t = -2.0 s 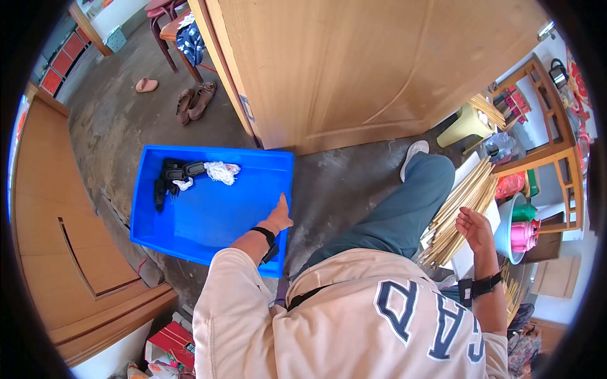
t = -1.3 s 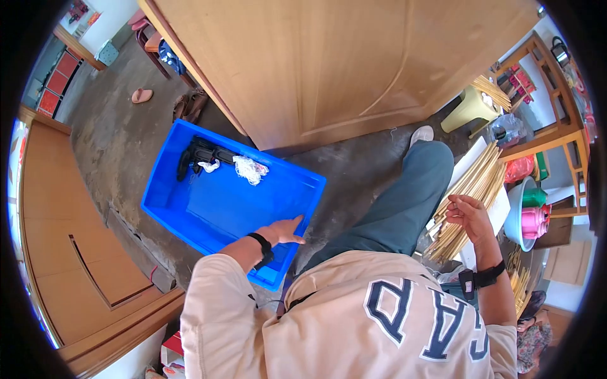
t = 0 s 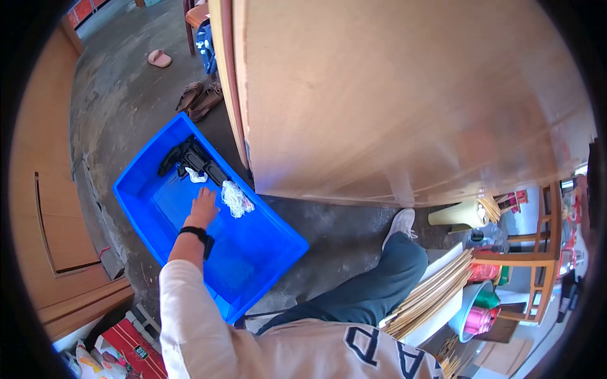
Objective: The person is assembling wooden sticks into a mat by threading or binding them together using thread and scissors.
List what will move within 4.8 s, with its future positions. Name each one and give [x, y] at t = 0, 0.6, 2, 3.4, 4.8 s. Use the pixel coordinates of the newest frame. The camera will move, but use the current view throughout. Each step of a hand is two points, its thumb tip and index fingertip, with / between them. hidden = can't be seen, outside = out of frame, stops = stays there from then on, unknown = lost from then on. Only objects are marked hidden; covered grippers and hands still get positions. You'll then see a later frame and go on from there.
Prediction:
red-handled scissors: hidden hidden [202, 190] [391, 355] [445, 324]
left hand: [218, 208]/[214, 187] [220, 178]/[215, 163] [227, 198]/[227, 194] [378, 328]/[387, 291] [280, 231]/[280, 218]

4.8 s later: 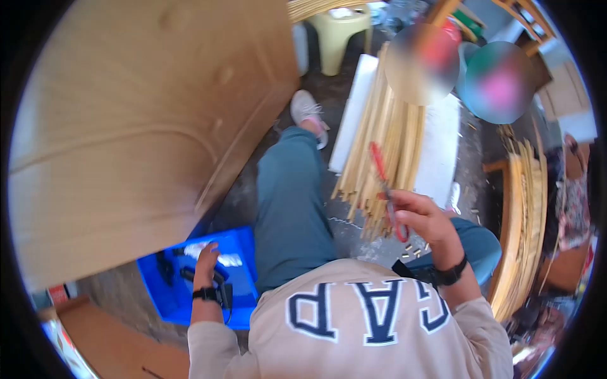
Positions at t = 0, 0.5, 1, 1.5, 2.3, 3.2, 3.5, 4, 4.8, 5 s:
red-handled scissors: [389, 192] [362, 244] [389, 197] [447, 174] [450, 181] [456, 182] stops
large mat of wooden sticks: [387, 147] [387, 147] [387, 147] [387, 147] [401, 137] [406, 140] [405, 141] [402, 141] stops
left hand: [217, 239]/[214, 230] [339, 257]/[334, 178] [396, 203]/[385, 171] [452, 184]/[439, 165] [380, 142]/[359, 118] [351, 136]/[347, 129] stops
right hand: [408, 214]/[397, 196] [358, 253]/[336, 241] [381, 206]/[384, 185] [430, 191]/[435, 168] [447, 187]/[454, 183] [447, 177]/[450, 173] [430, 168]/[448, 159] [425, 166]/[440, 159] [428, 165]/[438, 165] [430, 169]/[438, 167]

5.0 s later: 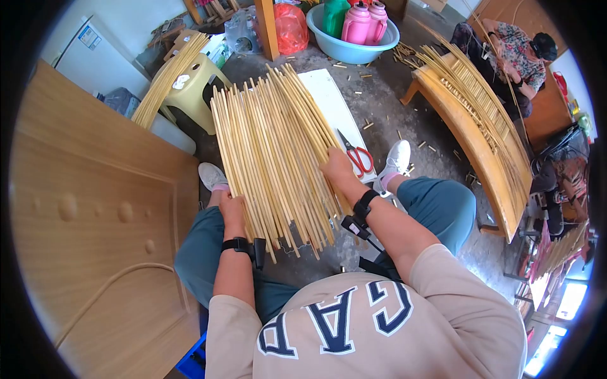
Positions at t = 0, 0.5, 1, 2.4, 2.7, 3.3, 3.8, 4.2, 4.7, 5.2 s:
red-handled scissors: [354, 153] hidden hidden [404, 108] [421, 108] hidden hidden hidden hidden hidden
large mat of wooden sticks: [277, 161] [285, 160] [281, 160] [287, 159] [289, 158] [294, 155] [292, 154] [293, 152] [291, 154] [286, 147]
left hand: [240, 194]/[235, 188] [224, 196]/[219, 191] [223, 196]/[219, 191] [229, 195]/[224, 189] [231, 194]/[226, 186] [231, 195]/[227, 189] [232, 197]/[227, 188] [242, 192]/[238, 184] [243, 187]/[240, 179] [234, 188]/[229, 173]
right hand: [323, 161]/[330, 152] [354, 146]/[365, 136] [355, 146]/[366, 140] [416, 106]/[412, 113] [440, 97]/[441, 105] [425, 193]/[427, 195] [429, 157]/[431, 156] [354, 158]/[349, 138] [322, 151]/[334, 128] unknown

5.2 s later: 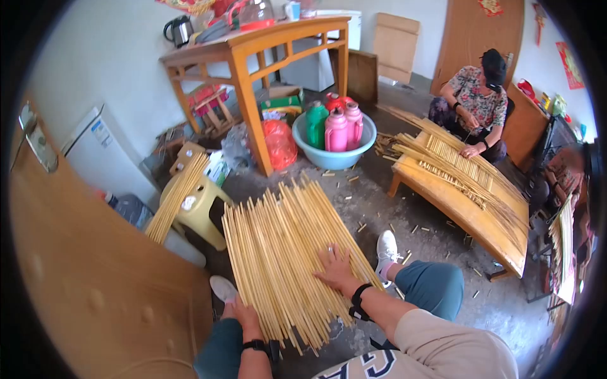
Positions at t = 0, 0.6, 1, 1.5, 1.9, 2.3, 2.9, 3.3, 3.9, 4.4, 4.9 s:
small bound bundle of wooden sticks: [177, 196] [177, 196] [177, 196] [177, 196] [177, 196] [177, 196] [177, 196] [177, 196] [172, 185] [186, 144] [246, 178]
left hand: [247, 302]/[241, 290] [248, 299]/[236, 290] [236, 299]/[234, 295] [226, 301]/[228, 297] [234, 301]/[234, 296] [242, 303]/[241, 298] [201, 256]/[187, 245] [171, 226]/[152, 207] [154, 210]/[148, 208] [153, 180]/[144, 180] [222, 234]/[219, 226]

